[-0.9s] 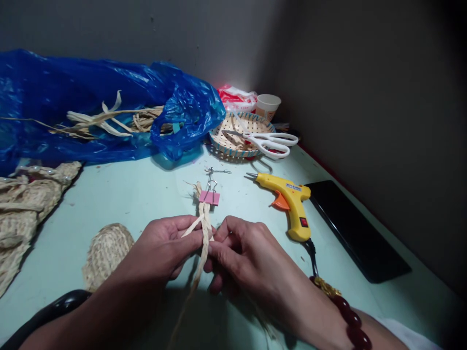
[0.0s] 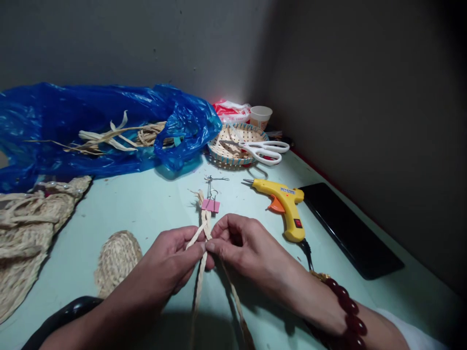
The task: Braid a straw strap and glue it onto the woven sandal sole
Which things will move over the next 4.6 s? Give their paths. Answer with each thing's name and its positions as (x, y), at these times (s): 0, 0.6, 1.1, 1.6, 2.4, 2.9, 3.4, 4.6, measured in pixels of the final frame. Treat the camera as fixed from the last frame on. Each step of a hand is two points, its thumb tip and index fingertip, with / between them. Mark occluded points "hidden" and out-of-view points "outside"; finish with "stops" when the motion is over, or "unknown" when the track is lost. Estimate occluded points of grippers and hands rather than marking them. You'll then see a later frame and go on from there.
left hand: (222, 247)/(214, 259) (199, 234)/(201, 256) (208, 242)/(207, 249) (208, 247)/(206, 254) (205, 243)/(198, 252) (214, 261)/(211, 264) (210, 247)/(197, 271) (210, 260)/(208, 276)
right hand: (207, 243)/(213, 249) (204, 237)/(209, 247) (206, 244)/(210, 255) (208, 243)/(211, 253) (205, 267)/(205, 267) (207, 265)/(208, 255) (209, 266)/(210, 257) (204, 257)/(207, 258)

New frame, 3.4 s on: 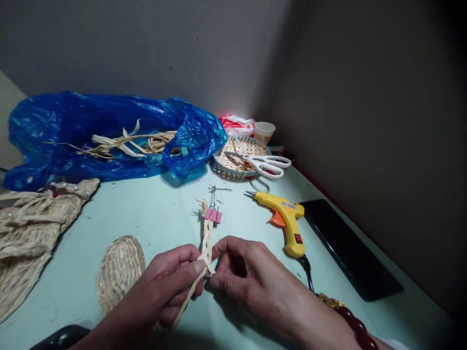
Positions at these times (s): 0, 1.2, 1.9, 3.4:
left hand: (212, 257)/(198, 281) (212, 270)/(209, 287) (210, 273)/(202, 290) (214, 278)/(201, 279)
right hand: (210, 277)/(211, 267) (206, 267)/(209, 269) (204, 279)/(215, 288) (214, 305)/(230, 334)

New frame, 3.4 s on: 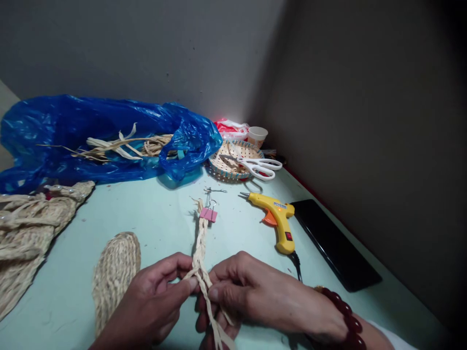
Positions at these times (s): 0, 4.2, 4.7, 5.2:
braided straw strap: (199, 261) (190, 265) (201, 268) (201, 268)
left hand: (210, 275)/(197, 276) (198, 275)/(197, 292) (194, 285)/(194, 300) (203, 292)/(200, 314)
right hand: (210, 299)/(224, 324) (180, 293)/(197, 300) (191, 288)/(200, 300) (198, 287)/(206, 300)

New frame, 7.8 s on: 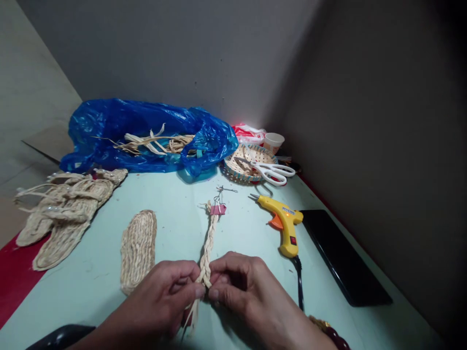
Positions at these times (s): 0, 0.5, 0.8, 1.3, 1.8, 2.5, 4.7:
left hand: (211, 287)/(191, 300) (209, 280)/(196, 299) (210, 278)/(192, 300) (209, 280)/(190, 303) (204, 271)/(200, 289) (210, 288)/(202, 306) (207, 281)/(195, 308)
right hand: (207, 292)/(200, 283) (201, 273)/(208, 274) (204, 254)/(214, 268) (197, 289)/(217, 290) (198, 288)/(215, 283) (207, 289)/(214, 287) (203, 302)/(208, 301)

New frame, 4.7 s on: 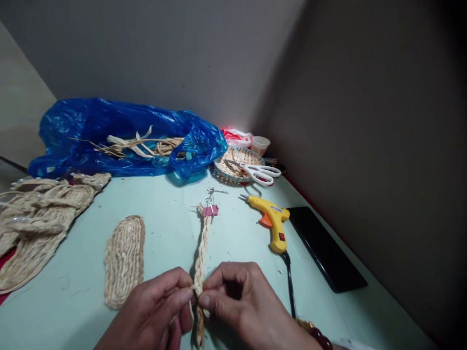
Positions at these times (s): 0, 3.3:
braided straw strap: (200, 261) (202, 251)
right hand: (197, 306)/(202, 305) (192, 277)/(204, 279)

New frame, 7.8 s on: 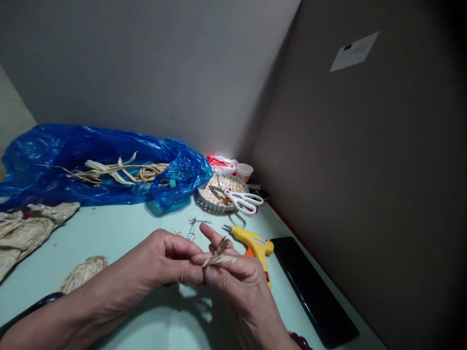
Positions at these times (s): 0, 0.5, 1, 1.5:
left hand: (210, 271)/(208, 280) (208, 270)/(204, 286) (204, 265)/(199, 292) (201, 261)/(193, 290)
right hand: (201, 272)/(193, 260) (205, 264)/(205, 273) (213, 250)/(210, 264) (208, 253)/(207, 254)

